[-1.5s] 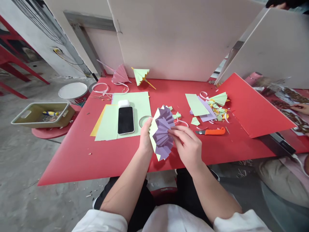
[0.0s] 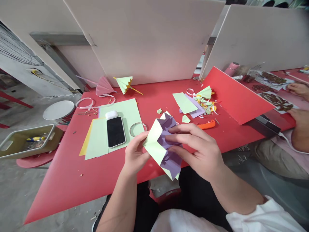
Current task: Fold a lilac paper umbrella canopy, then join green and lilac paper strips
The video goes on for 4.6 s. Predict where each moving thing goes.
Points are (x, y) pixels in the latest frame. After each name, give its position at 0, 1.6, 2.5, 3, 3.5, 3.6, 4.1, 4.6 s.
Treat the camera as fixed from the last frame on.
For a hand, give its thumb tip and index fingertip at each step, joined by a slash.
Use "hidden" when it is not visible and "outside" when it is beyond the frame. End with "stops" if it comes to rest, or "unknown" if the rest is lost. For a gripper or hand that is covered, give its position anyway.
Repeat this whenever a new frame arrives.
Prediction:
pleated green and lilac paper umbrella canopy: (163, 145) (169, 149) (169, 139) (167, 143) (168, 142) (168, 142) (168, 141) (163, 148)
right hand: (172, 146)/(166, 138) (189, 145)/(187, 141) (178, 136)/(176, 137) (174, 138)/(172, 139) (174, 138)/(173, 139) (174, 138)/(173, 139) (175, 134)/(175, 137) (167, 141)/(168, 143)

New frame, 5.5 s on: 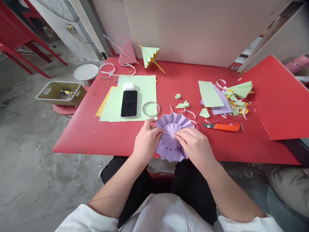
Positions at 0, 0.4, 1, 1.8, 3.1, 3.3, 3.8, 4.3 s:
pleated green and lilac paper umbrella canopy: (172, 136) (173, 136) (174, 133) (181, 131) (177, 161) (177, 163) (176, 164) (176, 172)
left hand: (160, 132)/(162, 135) (160, 131)/(162, 135) (159, 131)/(162, 133) (151, 137)/(151, 117) (174, 177)/(166, 151) (175, 174)/(172, 154) (163, 167)/(173, 145) (171, 186)/(161, 140)
right hand: (177, 135)/(176, 137) (180, 135)/(178, 139) (186, 134)/(185, 134) (203, 133)/(201, 126) (187, 189)/(210, 153) (189, 184)/(206, 154) (188, 178)/(196, 158) (192, 179)/(198, 148)

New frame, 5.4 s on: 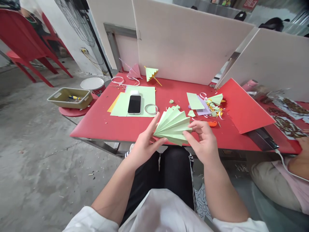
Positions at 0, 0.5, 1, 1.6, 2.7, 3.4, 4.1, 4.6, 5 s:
pleated green and lilac paper umbrella canopy: (173, 126) (177, 126) (181, 132) (180, 136) (177, 138) (177, 139) (172, 148) (161, 132) (159, 135)
left hand: (166, 140)/(157, 113) (167, 142)/(169, 124) (167, 140)/(168, 126) (156, 142)/(167, 139) (153, 133)/(156, 135) (157, 134)/(157, 136) (160, 132)/(166, 128) (155, 129)/(158, 131) (149, 128)/(153, 128)
right hand: (185, 133)/(188, 125) (189, 133)/(186, 132) (191, 133)/(188, 134) (190, 134)/(188, 135) (197, 138)/(199, 130) (193, 140)/(190, 139) (178, 129)/(179, 131) (181, 114)/(180, 113) (161, 134)/(159, 125)

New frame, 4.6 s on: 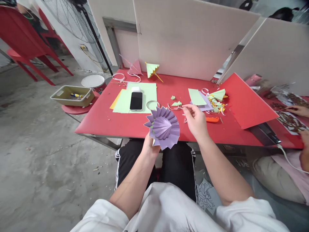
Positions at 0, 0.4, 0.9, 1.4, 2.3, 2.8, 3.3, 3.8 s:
pleated green and lilac paper umbrella canopy: (163, 127) (162, 130) (164, 127) (165, 131) (159, 135) (155, 138) (154, 134) (159, 128)
left hand: (157, 125)/(160, 126) (151, 123)/(156, 123) (146, 127)/(148, 120) (147, 128)/(149, 126) (139, 126)/(152, 116) (148, 123)/(154, 124) (148, 120)/(148, 125) (163, 116)/(160, 115)
right hand: (184, 109)/(182, 109) (164, 128)/(161, 120) (177, 126)/(178, 123) (178, 125)/(178, 126) (170, 121)/(172, 123) (164, 127)/(165, 131) (155, 139)/(157, 121) (170, 121)/(165, 120)

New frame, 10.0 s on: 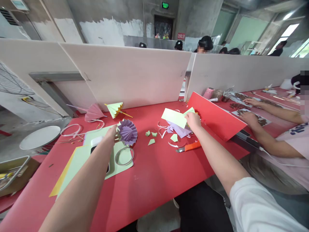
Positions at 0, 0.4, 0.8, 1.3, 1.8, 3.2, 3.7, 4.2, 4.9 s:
light green paper strip: (175, 118) (181, 106) (184, 165) (158, 172) (144, 171) (164, 180) (167, 186) (166, 179) (171, 196)
right hand: (184, 116)/(186, 113) (197, 111)/(193, 108) (201, 156)/(191, 147) (168, 147)/(164, 144) (160, 151)/(153, 142) (166, 168)/(163, 162) (168, 170)/(164, 162) (164, 165)/(161, 159) (159, 165)/(156, 166)

